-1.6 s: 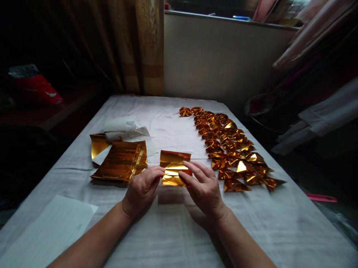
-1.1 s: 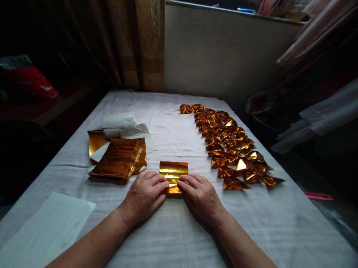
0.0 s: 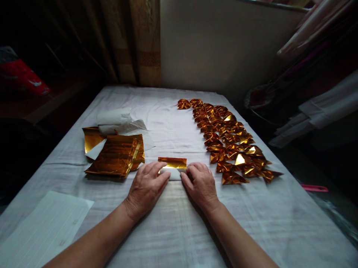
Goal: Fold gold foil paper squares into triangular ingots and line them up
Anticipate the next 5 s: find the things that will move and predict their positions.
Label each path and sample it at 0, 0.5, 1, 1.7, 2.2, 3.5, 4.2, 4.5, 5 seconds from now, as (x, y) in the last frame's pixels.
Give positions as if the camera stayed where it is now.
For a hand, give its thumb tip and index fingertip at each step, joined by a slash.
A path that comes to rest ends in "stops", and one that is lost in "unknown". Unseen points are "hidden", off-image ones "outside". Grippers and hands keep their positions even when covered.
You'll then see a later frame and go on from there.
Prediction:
left hand: (167, 179)/(170, 175) (174, 191)/(177, 180) (170, 192)/(173, 179) (167, 195)/(167, 180) (161, 206)/(164, 181) (160, 178)/(164, 177) (162, 182)/(168, 172) (171, 199)/(172, 176) (169, 191)/(167, 170)
right hand: (184, 172)/(186, 176) (189, 173)/(184, 167) (178, 198)/(177, 176) (171, 199)/(170, 178) (187, 184)/(190, 166) (191, 180)/(185, 178) (183, 166)/(184, 153) (182, 165)/(180, 154) (188, 182)/(176, 170)

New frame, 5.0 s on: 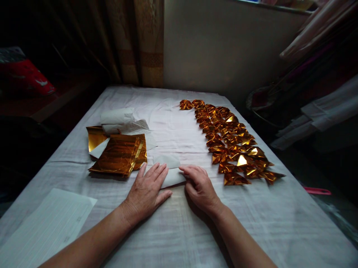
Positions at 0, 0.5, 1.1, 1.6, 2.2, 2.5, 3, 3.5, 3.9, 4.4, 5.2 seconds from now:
gold foil paper square with white backing: (170, 172) (173, 175) (172, 173) (171, 173) (173, 172) (173, 172) (172, 172) (170, 173) (168, 172) (174, 173) (177, 176)
left hand: (171, 190)/(169, 170) (174, 194)/(172, 174) (167, 184)/(166, 185) (162, 177)/(169, 166) (165, 179)/(169, 176) (164, 179)/(168, 175) (165, 180)/(169, 176) (168, 195)/(171, 181) (159, 197)/(163, 182) (169, 201)/(172, 186) (166, 202)/(171, 192)
right hand: (191, 182)/(179, 169) (183, 186)/(176, 179) (181, 184)/(177, 181) (180, 172)/(179, 175) (180, 172)/(180, 164) (184, 172)/(179, 164) (176, 196)/(176, 173) (177, 195)/(176, 172) (177, 194)/(176, 173) (173, 200)/(170, 180) (184, 195)/(185, 177)

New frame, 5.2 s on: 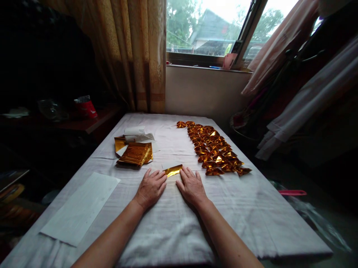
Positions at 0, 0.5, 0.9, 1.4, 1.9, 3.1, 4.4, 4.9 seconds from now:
left hand: (165, 182)/(168, 178) (163, 183)/(166, 176) (167, 179)/(165, 176) (165, 171)/(165, 172) (166, 171)/(164, 172) (163, 169)/(164, 169) (171, 176)/(174, 170) (170, 174)/(171, 172)
right hand: (178, 180)/(178, 170) (171, 179)/(169, 177) (168, 179)/(168, 174) (172, 172)/(170, 175) (172, 172)/(170, 173) (174, 179)/(169, 176) (183, 174)/(177, 169) (184, 175)/(177, 169)

